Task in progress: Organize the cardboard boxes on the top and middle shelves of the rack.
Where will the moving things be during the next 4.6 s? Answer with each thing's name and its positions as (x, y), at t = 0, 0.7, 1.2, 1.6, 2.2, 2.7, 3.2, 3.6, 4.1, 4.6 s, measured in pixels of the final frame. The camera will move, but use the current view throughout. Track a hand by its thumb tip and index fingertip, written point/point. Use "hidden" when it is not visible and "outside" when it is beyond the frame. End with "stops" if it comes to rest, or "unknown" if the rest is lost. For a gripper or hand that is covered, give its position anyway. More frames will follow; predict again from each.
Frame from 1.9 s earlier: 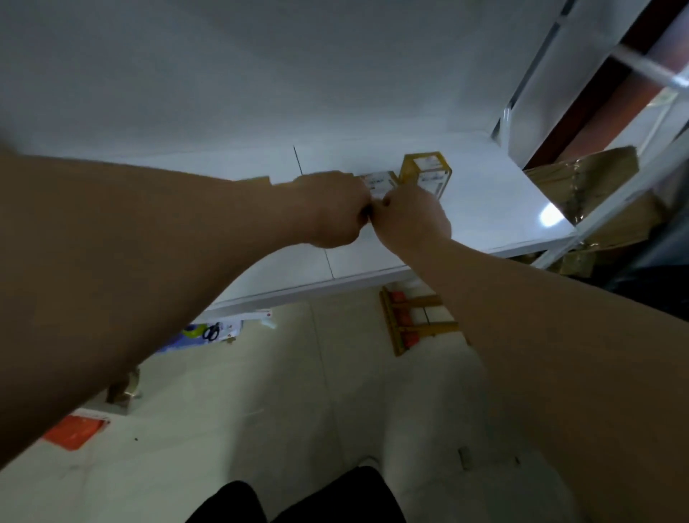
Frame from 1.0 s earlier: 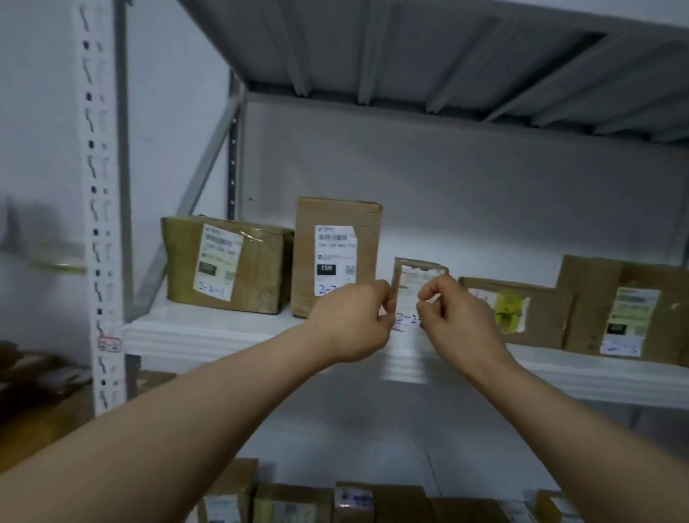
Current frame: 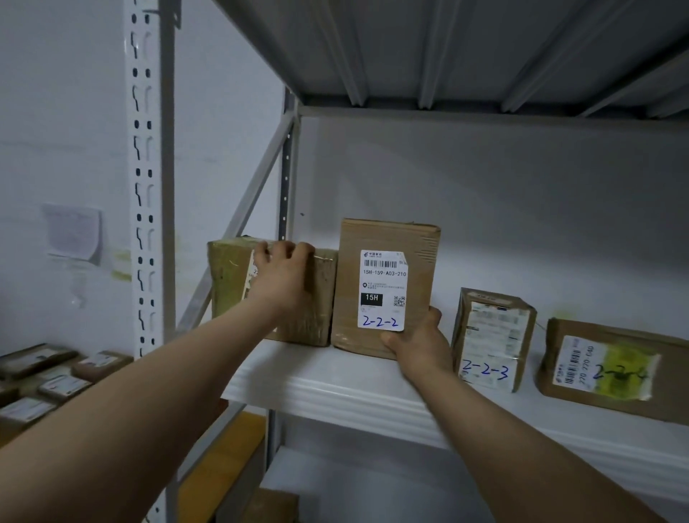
small cardboard box marked 2-2-3: (492, 341) (490, 341) (459, 330) (458, 330) (460, 317) stops
low cardboard box with yellow patch marked 2-2-4: (616, 369) (616, 369) (616, 369) (616, 369) (625, 371) (590, 363) (551, 351) (551, 348) (583, 350) (583, 350)
left hand: (298, 288)/(308, 248) (434, 321)/(467, 273) (437, 291)/(458, 287) (439, 294)/(453, 284) (588, 323)/(585, 299) (551, 328)/(555, 311) (506, 313)/(525, 302) (505, 313)/(518, 297) outside outside
right hand: (385, 332)/(422, 312) (486, 323)/(497, 283) (470, 323)/(484, 292) (467, 325)/(479, 291) (638, 353)/(616, 314) (611, 343)/(589, 331) (575, 328)/(556, 320) (571, 329)/(550, 302) outside outside

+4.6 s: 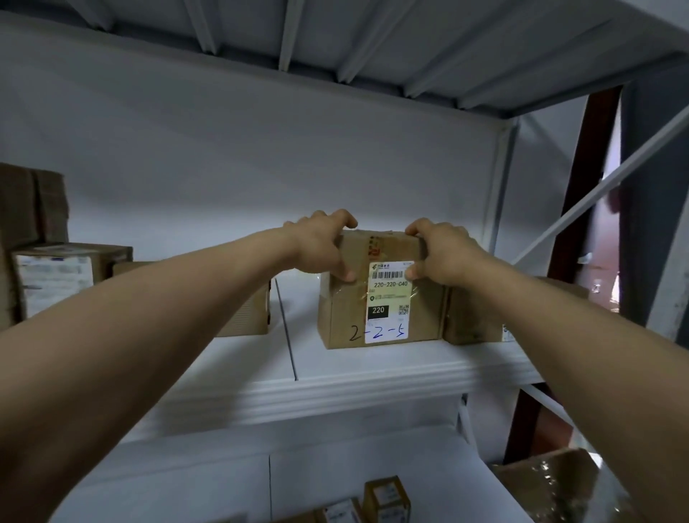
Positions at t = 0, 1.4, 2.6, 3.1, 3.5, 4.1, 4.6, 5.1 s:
large cardboard box marked 2-2-5: (384, 288) (331, 281) (337, 277) (337, 277) (337, 277) (337, 277) hidden hidden
low cardboard box with red-topped label: (501, 313) (501, 313) (465, 298) (461, 296) (467, 291) (467, 291) hidden hidden
left hand: (354, 275)/(354, 222) (299, 274)/(301, 221) (413, 286)/(407, 278) (403, 272)/(401, 271) (434, 239)/(421, 229) (576, 24)/outside (562, 5)/outside (562, 10)/outside
right hand: (402, 274)/(407, 232) (349, 263)/(356, 221) (460, 297)/(454, 276) (452, 295)/(446, 275) (459, 240)/(451, 227) (648, 12)/outside (658, 28)/outside (642, 27)/outside

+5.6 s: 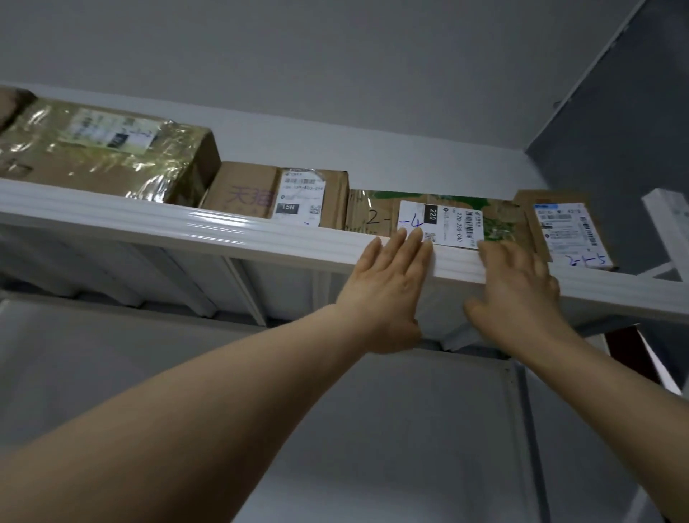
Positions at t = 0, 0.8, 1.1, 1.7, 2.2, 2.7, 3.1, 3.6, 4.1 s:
cardboard box with purple characters: (277, 196) (280, 195) (284, 201) (281, 194) (276, 192) (257, 189) stops
flat cardboard box with green tape: (439, 222) (439, 222) (439, 222) (439, 222) (439, 222) (439, 222) (436, 221) (431, 224) (421, 222)
small cardboard box with blue-marked label: (564, 231) (564, 231) (564, 231) (564, 231) (564, 231) (564, 231) (559, 223) (562, 226) (547, 225)
left hand: (418, 316)/(427, 233) (208, 190)/(202, 170) (217, 201)/(206, 183) (214, 201)/(192, 182) (209, 195)/(199, 187) (361, 200)/(359, 173) (451, 201)/(443, 172) (473, 216)/(455, 184) (477, 207)/(452, 182)
right hand: (469, 299)/(482, 243) (313, 193)/(322, 175) (328, 179)/(347, 162) (312, 199)/(323, 172) (306, 196)/(314, 169) (429, 196)/(431, 178) (542, 212)/(562, 199) (551, 221)/(591, 224) (533, 222)/(571, 227)

